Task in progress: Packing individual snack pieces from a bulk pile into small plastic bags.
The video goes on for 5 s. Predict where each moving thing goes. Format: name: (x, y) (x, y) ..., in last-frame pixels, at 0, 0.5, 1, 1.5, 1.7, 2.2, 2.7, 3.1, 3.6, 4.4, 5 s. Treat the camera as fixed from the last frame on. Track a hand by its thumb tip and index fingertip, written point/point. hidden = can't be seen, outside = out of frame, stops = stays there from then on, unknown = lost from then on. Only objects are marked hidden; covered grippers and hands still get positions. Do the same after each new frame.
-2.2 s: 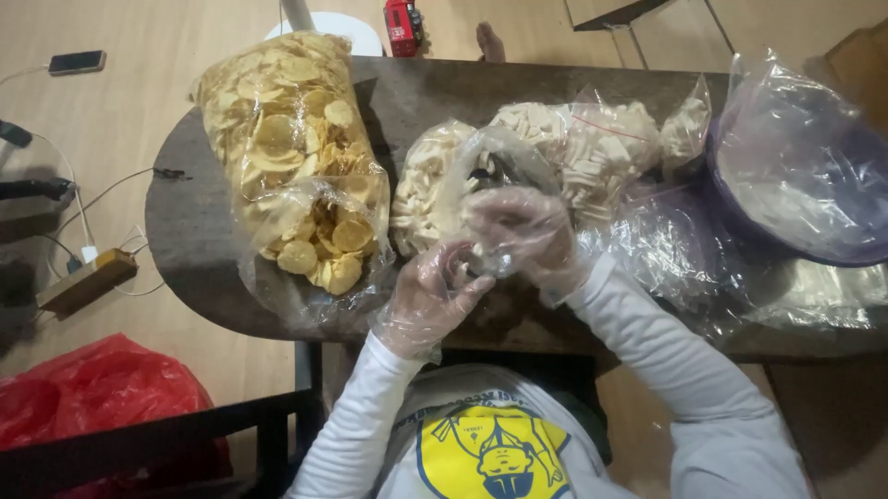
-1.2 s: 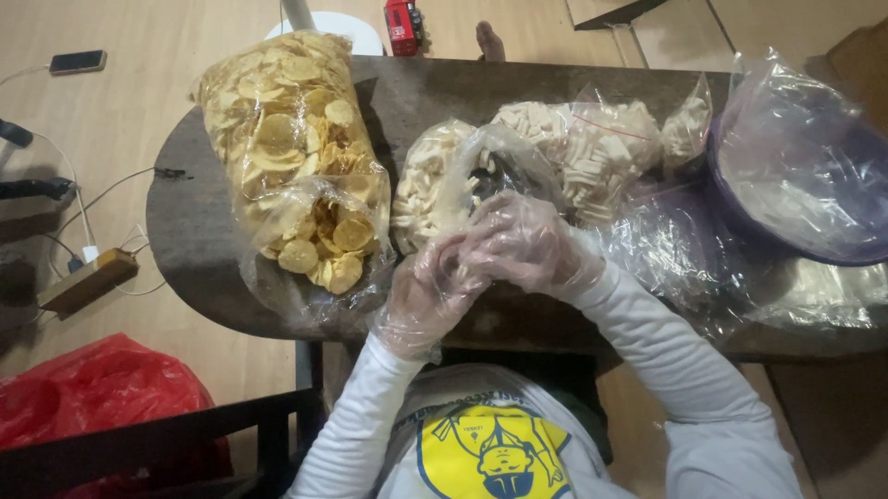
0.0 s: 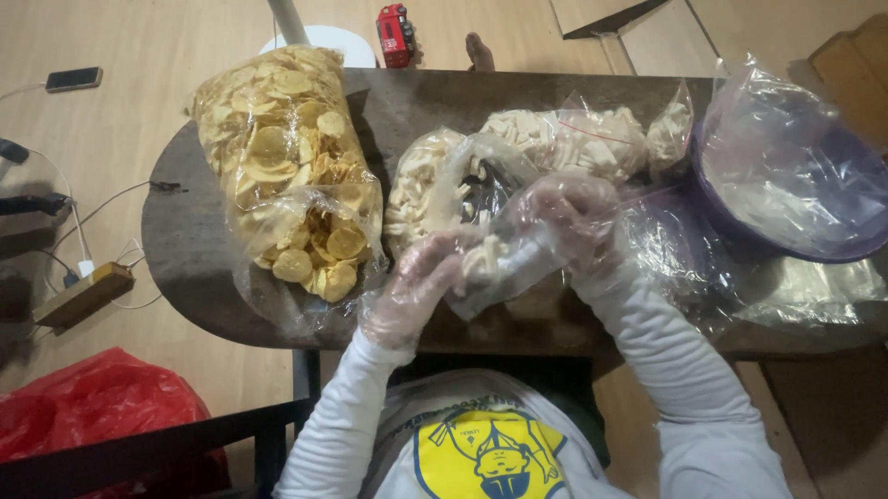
small clear plastic bag: (493, 270) (478, 260) (478, 255) (477, 261) (485, 262) (484, 262) (473, 258) (492, 269) (479, 274) (451, 280) (454, 285)
left hand: (466, 252)/(479, 240) (422, 243)/(441, 242) (428, 221)/(438, 221) (496, 274)/(438, 221) (492, 267)/(465, 211) (497, 286)/(467, 218) (459, 288)/(425, 204) (533, 301)/(482, 212) (507, 290)/(484, 233) (477, 288)/(462, 253) (485, 289)/(471, 247)
right hand: (538, 216)/(538, 203) (538, 250)/(515, 235) (502, 234)/(475, 211) (504, 263)/(471, 240) (519, 258)/(476, 229) (521, 241)/(480, 214) (518, 251)/(483, 229) (507, 283)/(507, 271) (487, 267)/(493, 273) (490, 211)/(473, 193) (459, 256)/(456, 234)

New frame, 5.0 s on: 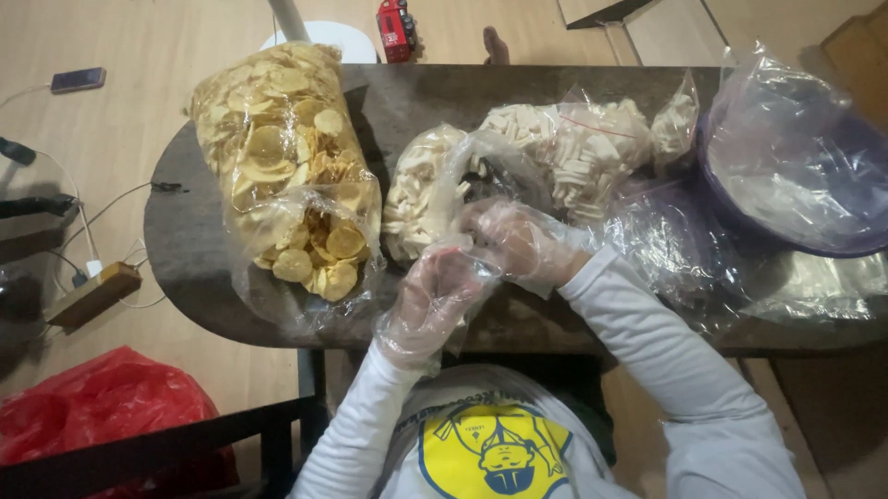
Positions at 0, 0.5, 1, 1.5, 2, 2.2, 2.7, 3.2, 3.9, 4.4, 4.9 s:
white snack stick: hidden hidden (481, 212) (460, 276) hidden hidden hidden hidden hidden hidden hidden
white snack stick: hidden hidden hidden hidden hidden hidden (485, 210) (476, 261) (484, 269) (480, 269) hidden
left hand: (486, 288)/(472, 246) (472, 286)/(456, 249) (483, 285)/(458, 246) (486, 286)/(465, 251) (489, 273)/(485, 240) (472, 276)/(470, 244) (472, 273)/(451, 237) (484, 277)/(468, 242) (468, 275)/(471, 253) (464, 273)/(472, 252) (467, 278)/(463, 246)
right hand: (460, 254)/(457, 231) (468, 237)/(469, 222) (487, 218)/(494, 209) (503, 251)/(490, 243) (494, 207)/(497, 200) (490, 254)/(486, 238) (491, 217)/(483, 206) (491, 253)/(474, 244) (458, 241)/(451, 194) (472, 210)/(478, 186) (483, 243)/(478, 244)

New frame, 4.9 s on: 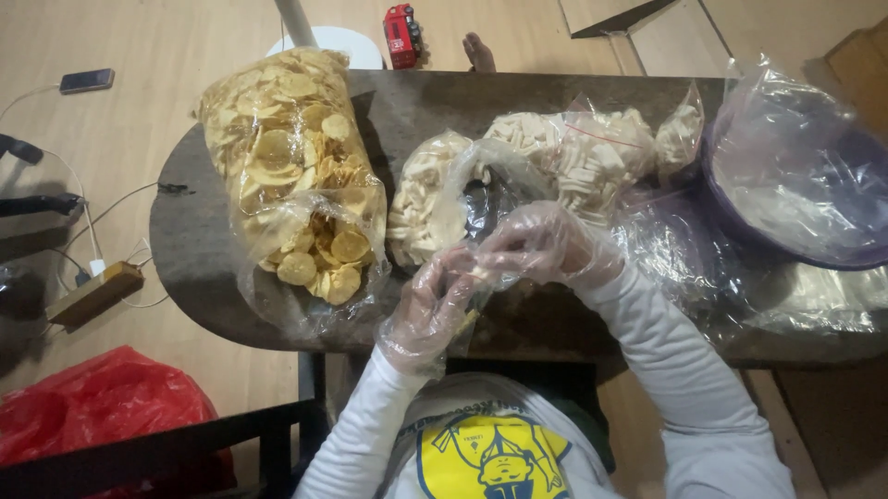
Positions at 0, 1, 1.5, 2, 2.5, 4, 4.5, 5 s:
white snack stick: hidden hidden hidden hidden hidden hidden (472, 225) (483, 254)
left hand: (472, 284)/(468, 252) (498, 304)/(475, 268) (496, 296)/(467, 247) (506, 318)/(483, 265) (503, 316)/(480, 263) (502, 315)/(480, 258) (502, 313)/(476, 253) (500, 303)/(469, 248)
right hand: (488, 249)/(483, 250) (505, 281)/(498, 285) (491, 302)/(458, 293) (478, 224)/(473, 215) (464, 240)/(449, 208) (456, 258)/(465, 234) (484, 240)/(488, 225) (494, 264)/(491, 258)

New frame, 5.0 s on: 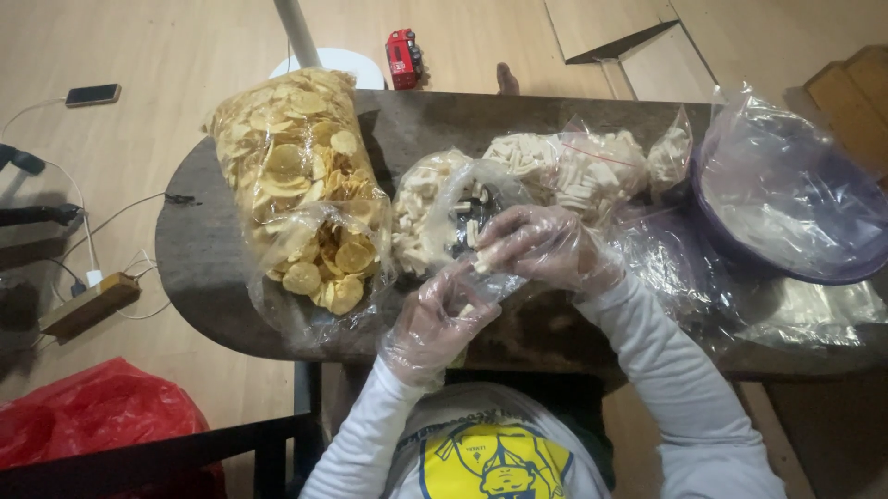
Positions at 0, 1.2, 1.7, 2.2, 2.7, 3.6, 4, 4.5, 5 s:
left hand: (500, 308)/(471, 254) (507, 310)/(482, 274) (499, 321)/(479, 271) (509, 317)/(479, 284) (502, 303)/(478, 267) (492, 309)/(467, 268) (495, 312)/(474, 279) (487, 301)/(485, 265) (509, 295)/(473, 265)
right hand: (495, 270)/(492, 264) (496, 284)/(480, 274) (487, 295)/(488, 289) (458, 267)/(468, 242) (466, 256)/(468, 241) (487, 285)/(481, 272) (488, 274)/(484, 271) (480, 303)/(496, 281) (466, 288)/(458, 269)

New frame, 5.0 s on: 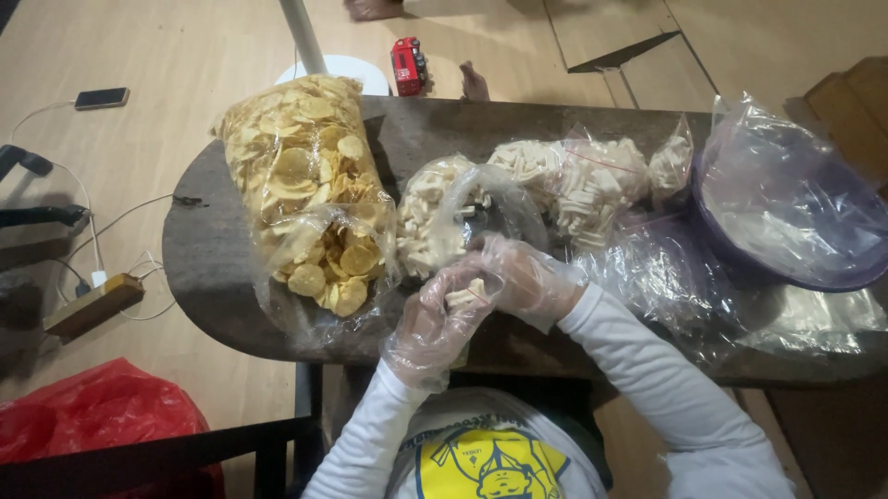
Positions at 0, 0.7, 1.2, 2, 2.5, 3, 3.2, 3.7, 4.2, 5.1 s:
few white snack sticks: hidden hidden hidden (501, 225) (494, 242) (483, 277) hidden hidden hidden hidden
left hand: (509, 296)/(474, 266) (502, 302)/(486, 274) (504, 295)/(484, 274) (503, 297)/(479, 267) (508, 296)/(481, 265) (502, 303)/(476, 270) (490, 297)/(474, 282) (516, 320)/(483, 261) (523, 328)/(468, 264) (498, 309)/(468, 266)
right hand: (466, 289)/(459, 271) (457, 295)/(437, 281) (468, 275)/(454, 261) (495, 229)/(508, 222) (494, 258)/(497, 239) (479, 281)/(485, 264) (492, 287)/(479, 285) (498, 277)/(494, 279) (513, 294)/(500, 269) (530, 261)/(523, 264)

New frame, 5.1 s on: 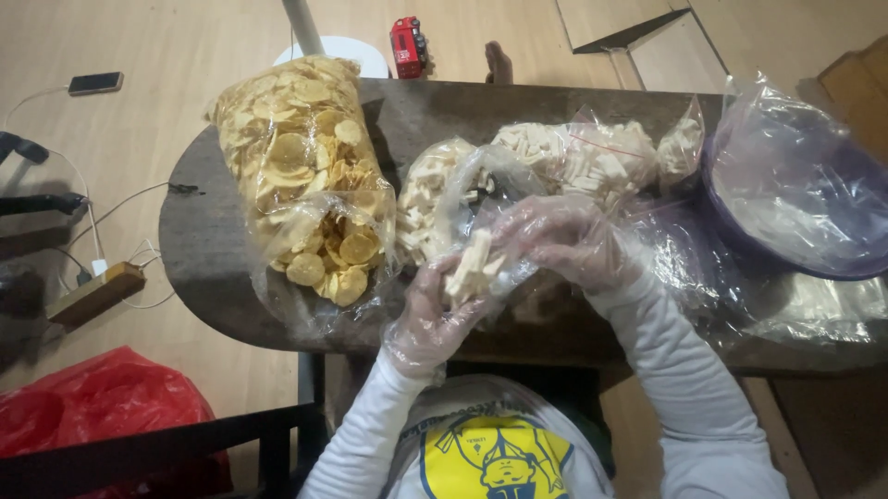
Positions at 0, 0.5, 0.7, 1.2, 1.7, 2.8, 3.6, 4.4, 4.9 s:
small clear plastic bag: (476, 274) (497, 284) (491, 284) (486, 290) (492, 296) (484, 291) (486, 303) (487, 305) (496, 310)
left hand: (501, 302)/(470, 258) (476, 288)/(468, 279) (495, 303)/(464, 276) (501, 314)/(485, 268) (496, 309)/(480, 280) (487, 287)/(481, 274) (482, 292)/(485, 261) (473, 277)/(480, 276) (489, 311)/(486, 272)
right hand: (534, 254)/(527, 257) (533, 244)/(524, 258) (532, 250)/(520, 261) (514, 274)/(499, 264) (524, 263)/(505, 261) (512, 255)/(513, 267) (505, 271)/(508, 283) (503, 266)/(498, 276) (517, 272)/(483, 282)

